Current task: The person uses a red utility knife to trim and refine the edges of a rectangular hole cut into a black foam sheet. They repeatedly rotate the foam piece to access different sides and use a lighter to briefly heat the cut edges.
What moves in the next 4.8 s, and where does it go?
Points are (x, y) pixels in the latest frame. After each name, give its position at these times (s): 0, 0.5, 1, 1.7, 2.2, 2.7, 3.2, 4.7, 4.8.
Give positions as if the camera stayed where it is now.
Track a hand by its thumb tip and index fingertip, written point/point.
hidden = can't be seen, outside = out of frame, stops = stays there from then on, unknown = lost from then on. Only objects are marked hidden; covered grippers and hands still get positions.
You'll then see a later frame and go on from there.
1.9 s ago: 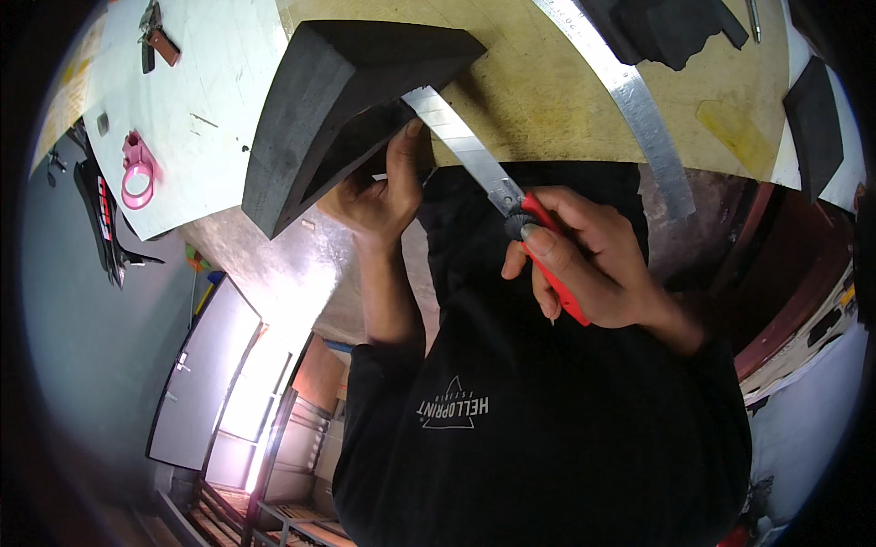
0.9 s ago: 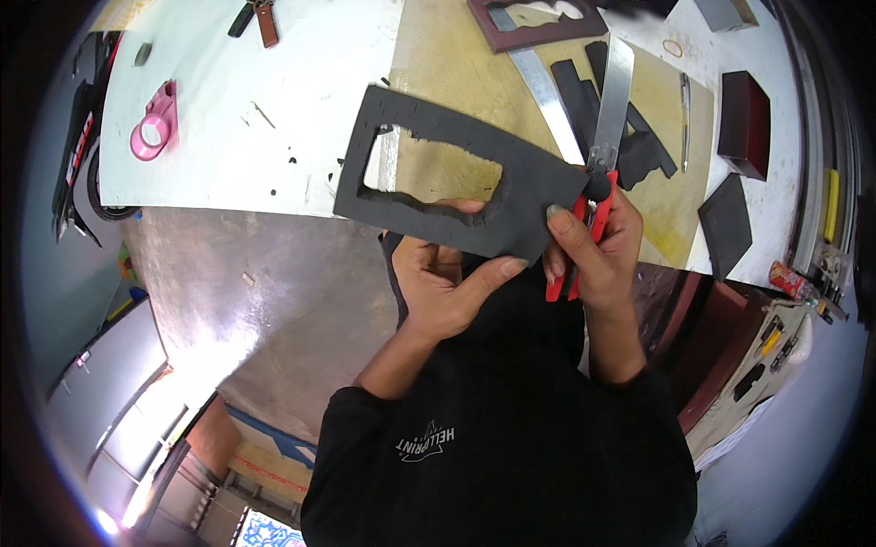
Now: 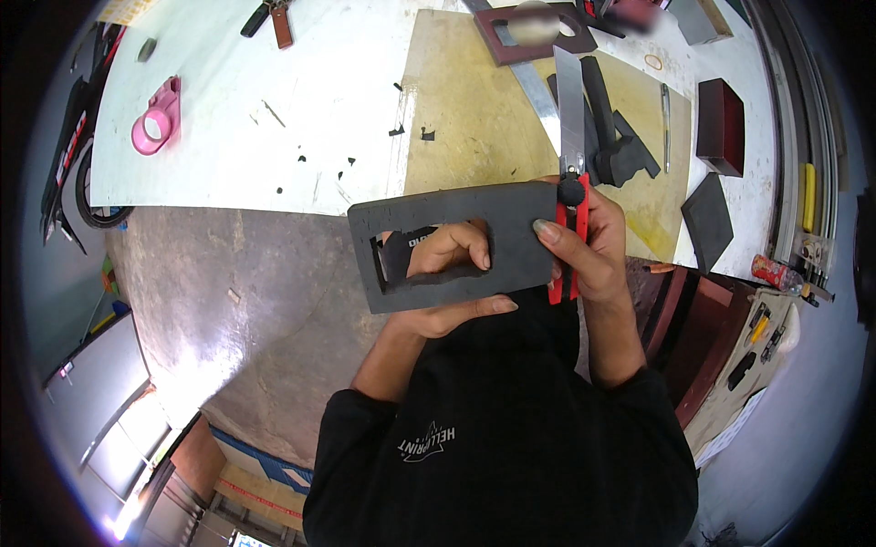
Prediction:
black foam block with cut-out hole: (454, 246) (474, 249) (416, 171) (462, 160) (462, 160) (458, 156) (455, 155) (463, 142) (463, 142)
red utility knife: (572, 189) (597, 190) (581, 180) (584, 194) (590, 197) (575, 201) (565, 211) (515, 230) (513, 232)
left hand: (513, 307)/(482, 264) (507, 283)/(499, 245) (453, 214)/(436, 192) (457, 196)/(446, 179) (455, 196)/(444, 182) (453, 194)/(441, 174) (451, 193)/(437, 171) (491, 194)/(490, 183) (496, 193)/(497, 186)
right hand: (540, 226)/(538, 189) (557, 230)/(551, 185) (576, 191)/(573, 174) (587, 214)/(584, 194) (583, 218)/(588, 219) (580, 213)/(569, 216) (560, 233)/(555, 238) (505, 282)/(528, 278) (502, 285)/(525, 280)

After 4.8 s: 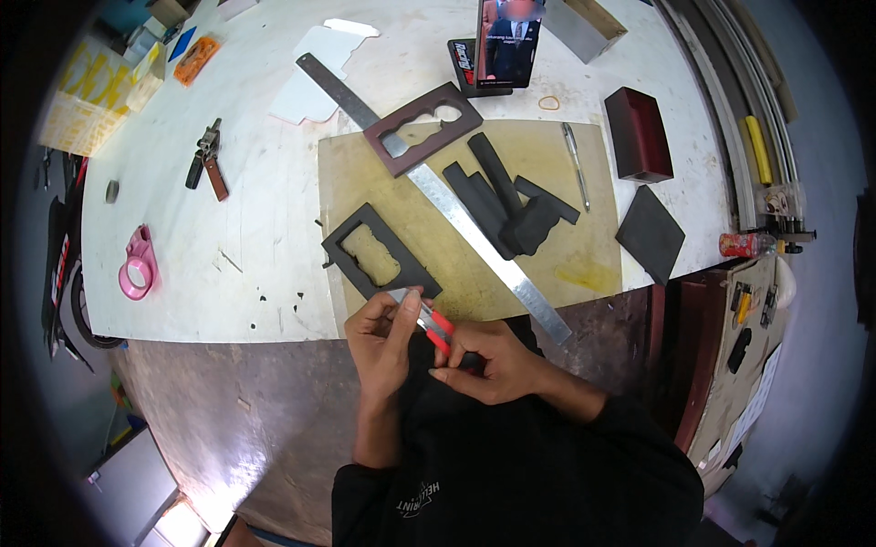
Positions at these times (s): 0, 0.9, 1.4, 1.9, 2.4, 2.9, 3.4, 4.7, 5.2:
black foam block with cut-out hole: (379, 260) (379, 260) (368, 272) (402, 293) (360, 282) (357, 290) (350, 289) stops
red utility knife: (438, 328) (426, 347) (492, 301) (443, 328) (427, 327) (425, 328) (421, 332) (415, 336) (410, 332)
left hand: (414, 300)/(416, 291) (388, 325)/(390, 330) (396, 315)/(328, 245) (389, 297)/(366, 282) (377, 297)/(366, 281) (371, 295)/(364, 286) (372, 295)/(370, 285) (378, 293)/(366, 277) (383, 293)/(368, 277)
right hand: (440, 375)/(459, 365) (441, 385)/(449, 356) (491, 324)/(487, 282) (447, 353)/(440, 304) (436, 351)/(426, 307) (436, 353)/(423, 308) (430, 355)/(416, 314) (430, 360)/(415, 326) (428, 357)/(411, 319)

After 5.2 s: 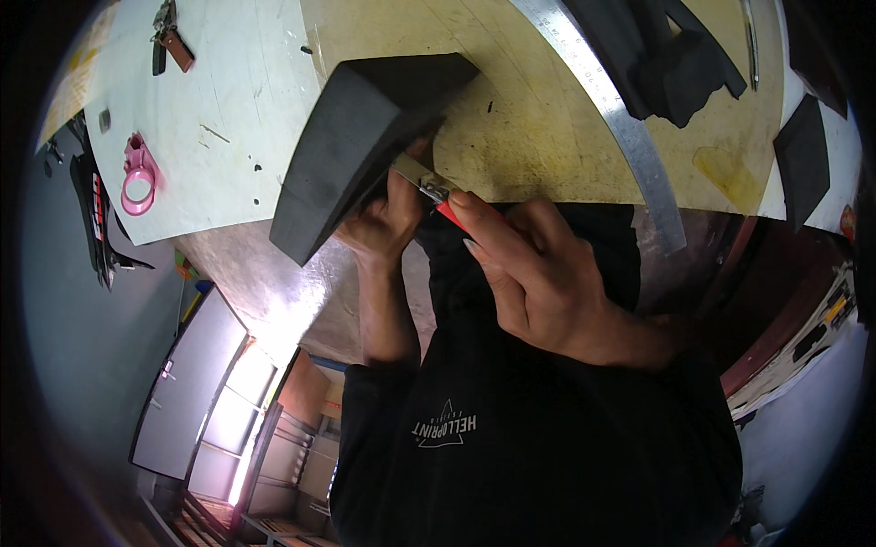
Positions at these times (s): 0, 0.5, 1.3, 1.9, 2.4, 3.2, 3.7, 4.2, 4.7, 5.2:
black foam block with cut-out hole: (360, 144) (354, 128) (358, 119) (360, 117) (361, 112) (365, 120) (372, 132) stops
red utility knife: (458, 215) (474, 206) (468, 202) (464, 211) (474, 197) (464, 208) (448, 201) (466, 209) (444, 196) (461, 206)
right hand: (485, 254)/(461, 198) (489, 248)/(463, 200) (485, 241)/(463, 197) (487, 244)/(470, 198) (495, 234)/(469, 194) (484, 241)/(467, 186) (472, 238)/(453, 182) (486, 242)/(468, 187) (473, 237)/(455, 183) (486, 239)/(468, 183)

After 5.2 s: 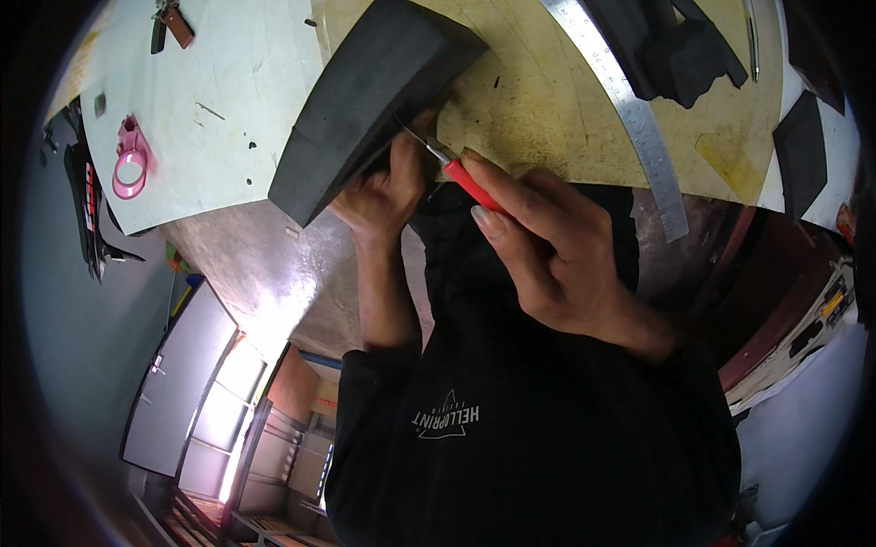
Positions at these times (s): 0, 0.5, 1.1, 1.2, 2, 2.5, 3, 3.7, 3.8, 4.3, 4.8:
black foam block with cut-out hole: (372, 104) (381, 106) (378, 106) (377, 103) (382, 99) (358, 64) (440, 105) (415, 216) (418, 226) (425, 232) (427, 232)
red utility knife: (465, 179) (457, 177) (464, 173) (457, 173) (471, 170) (640, 187) (625, 121) (614, 177) (612, 174) (620, 173) (621, 162)
left hand: (420, 111)/(393, 92) (413, 119)/(391, 93) (418, 115)/(398, 93) (409, 120)/(392, 96) (418, 115)/(398, 94) (424, 144)/(393, 102) (443, 266)/(448, 156) (435, 351)/(436, 271) (449, 350)/(440, 276) (474, 347)/(452, 284) (461, 332)/(434, 258)
right hand: (490, 214)/(474, 155) (483, 215)/(470, 159) (489, 210)/(471, 150) (479, 210)/(465, 153) (498, 208)/(478, 149) (590, 222)/(612, 137) (550, 194)/(555, 131) (534, 259)/(544, 190) (537, 261)/(546, 189) (542, 261)/(550, 182) (546, 252)/(553, 163)

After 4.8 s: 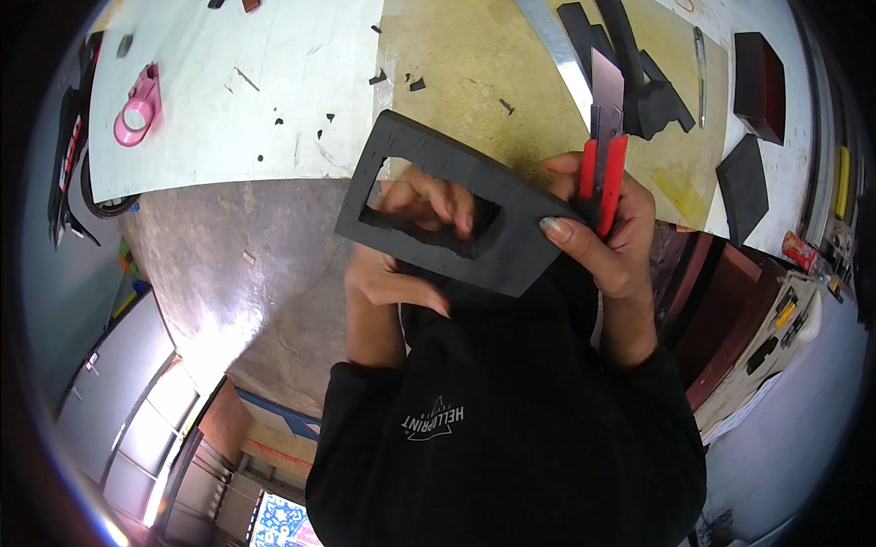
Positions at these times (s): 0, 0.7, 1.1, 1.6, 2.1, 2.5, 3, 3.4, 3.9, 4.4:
black foam block with cut-out hole: (452, 205) (427, 143) (436, 150) (439, 150) (441, 153) (444, 153) (442, 152) (443, 153) (432, 148) (427, 146)
red utility knife: (604, 161) (553, 220) (521, 224) (519, 224) (514, 225) (508, 224) (498, 214) (491, 210) (496, 212) (490, 204)
left hand: (470, 298)/(453, 229) (438, 182)/(407, 150) (438, 187)/(413, 164) (443, 184)/(414, 159) (441, 185)/(394, 152) (435, 181)/(413, 160) (438, 182)/(413, 161) (439, 181)/(413, 160) (438, 177)/(416, 154) (438, 176)/(418, 155)
right hand: (547, 228)/(552, 165) (559, 245)/(550, 198) (525, 245)/(525, 202) (521, 249)/(526, 199) (517, 251)/(522, 198) (514, 255)/(523, 199) (504, 246)/(512, 191) (500, 243)/(506, 192) (505, 245)/(514, 195) (496, 238)/(506, 185)

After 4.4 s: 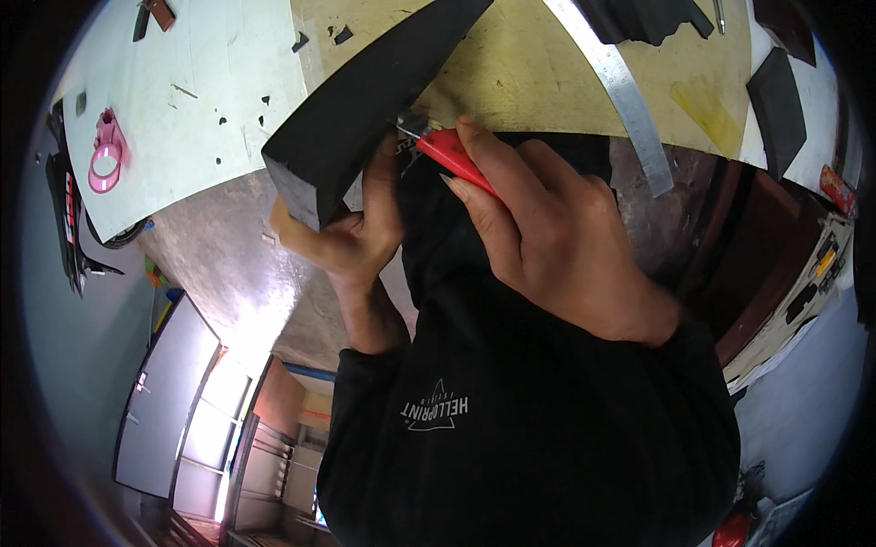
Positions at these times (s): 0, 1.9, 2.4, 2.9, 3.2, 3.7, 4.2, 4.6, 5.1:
red utility knife: (456, 156) (456, 150) (471, 167) (469, 159) (469, 155) (470, 153) (475, 151) (507, 158) (493, 157)
left hand: (387, 134)/(353, 116) (389, 133)/(341, 115) (389, 136)/(333, 120) (386, 135)/(333, 114) (391, 134)/(295, 125) (388, 125)/(346, 108) (388, 126)/(344, 109) (388, 123)/(351, 102) (405, 117)/(372, 94)
right hand: (472, 196)/(472, 128) (479, 190)/(481, 127) (491, 206)/(488, 139) (490, 197)/(486, 134) (489, 193)/(489, 131) (489, 188)/(488, 125) (494, 187)/(494, 125) (516, 195)/(508, 129) (504, 189)/(502, 131)

